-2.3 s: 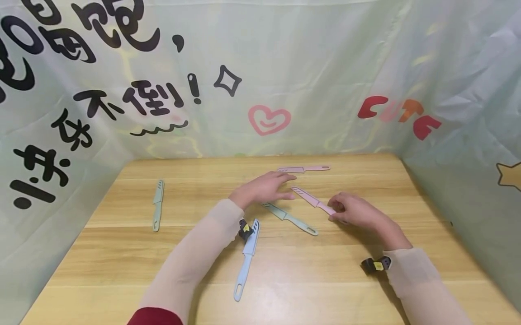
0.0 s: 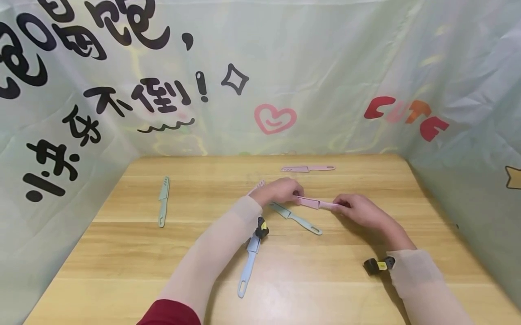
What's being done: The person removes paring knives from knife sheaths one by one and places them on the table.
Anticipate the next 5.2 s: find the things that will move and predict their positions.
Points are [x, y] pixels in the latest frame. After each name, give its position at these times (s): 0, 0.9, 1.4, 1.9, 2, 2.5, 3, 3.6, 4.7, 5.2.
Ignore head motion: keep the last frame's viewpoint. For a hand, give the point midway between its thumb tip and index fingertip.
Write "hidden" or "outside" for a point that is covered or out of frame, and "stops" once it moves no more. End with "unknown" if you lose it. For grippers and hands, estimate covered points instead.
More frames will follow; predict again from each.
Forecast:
pink-handled paring knife: [324, 205] [316, 197] [308, 201] [301, 200] [299, 200] [291, 204] [283, 210] [284, 213] [288, 213] [289, 213]
pink knife sheath: [307, 201] [299, 195] [290, 194] [282, 196] [280, 195] [271, 201] [265, 207] stops
left hand: [307, 202] [297, 194] [287, 189] [277, 192] [275, 191] [262, 193] [261, 198] [261, 202] stops
right hand: [338, 209] [331, 197] [320, 203] [313, 205] [310, 204] [300, 207] [293, 212] [293, 216] [297, 216] [298, 215]

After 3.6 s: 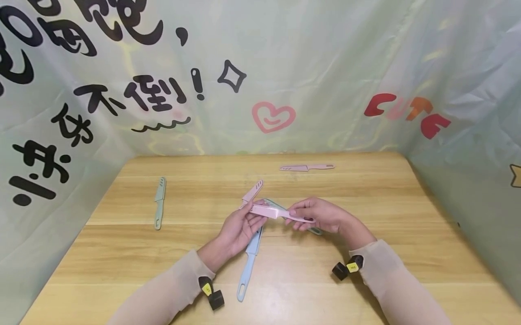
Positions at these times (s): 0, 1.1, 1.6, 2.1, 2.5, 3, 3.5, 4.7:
pink-handled paring knife: [283, 214] [287, 214] [289, 214] [292, 213] [293, 214] [297, 214] [298, 214] [306, 210]
right hand: [293, 216] [297, 217] [298, 216] [302, 216] [305, 219] [309, 219] [311, 218] [319, 214]

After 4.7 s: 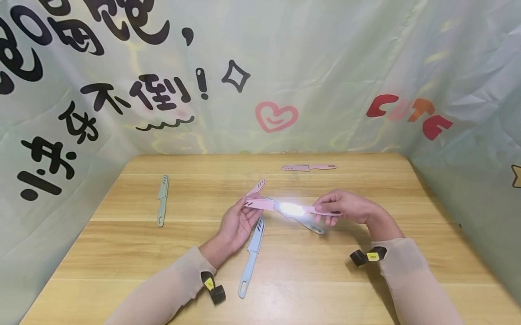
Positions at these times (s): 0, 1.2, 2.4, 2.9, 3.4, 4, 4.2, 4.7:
pink-handled paring knife: [308, 209] [312, 201] [318, 194] [329, 193] [334, 192] [341, 193] [343, 193] [349, 192]
pink knife sheath: [260, 203] [257, 201] [279, 201] [286, 197] [293, 195] [306, 195] [308, 195] [315, 193]
left hand: [254, 196] [251, 194] [276, 194] [283, 192] [292, 188] [306, 187] [310, 187] [317, 184]
right hand: [320, 213] [327, 205] [330, 201] [337, 202] [342, 201] [349, 202] [351, 202] [357, 200]

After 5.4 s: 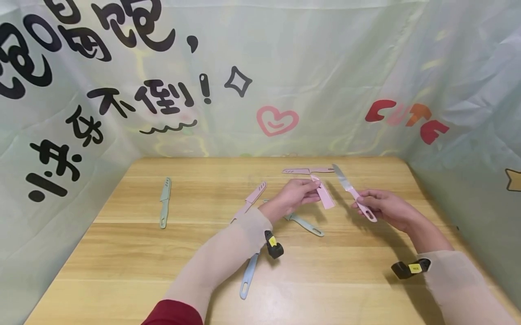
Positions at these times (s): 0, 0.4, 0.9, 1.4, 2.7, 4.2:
pink-handled paring knife: [353, 192] [358, 193] [361, 193] [364, 192] [372, 199] [371, 203]
pink knife sheath: [323, 194] [329, 192] [336, 193] [340, 196] [357, 210] [363, 214]
left hand: [326, 186] [332, 185] [338, 186] [343, 189] [361, 205] [365, 207]
right hand: [363, 200] [367, 199] [370, 198] [373, 198] [377, 206] [377, 209]

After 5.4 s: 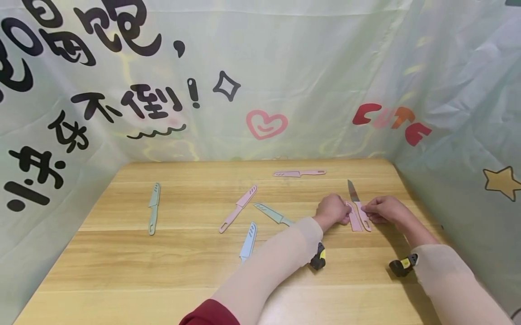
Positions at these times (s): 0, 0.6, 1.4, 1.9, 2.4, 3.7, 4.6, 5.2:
left hand: [354, 213] [352, 207] [347, 202] [338, 201] [324, 203] [290, 211] [281, 216] [278, 215]
right hand: [369, 212] [369, 211] [369, 203] [362, 202] [350, 202] [319, 218] [307, 225] [306, 231]

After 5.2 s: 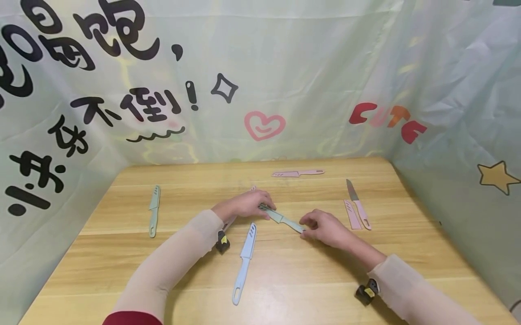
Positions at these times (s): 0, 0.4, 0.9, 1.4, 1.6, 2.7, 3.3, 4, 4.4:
green paring knife with sheath: [285, 220] [284, 220] [286, 213] [286, 212] [286, 213] [282, 212] [281, 210] [278, 207] [273, 207]
left hand: [278, 215] [277, 216] [277, 211] [277, 210] [276, 210] [273, 209] [269, 205] [262, 200] [257, 200]
right hand: [305, 230] [308, 230] [310, 221] [306, 215] [303, 214] [294, 214] [293, 213] [289, 209] [285, 209]

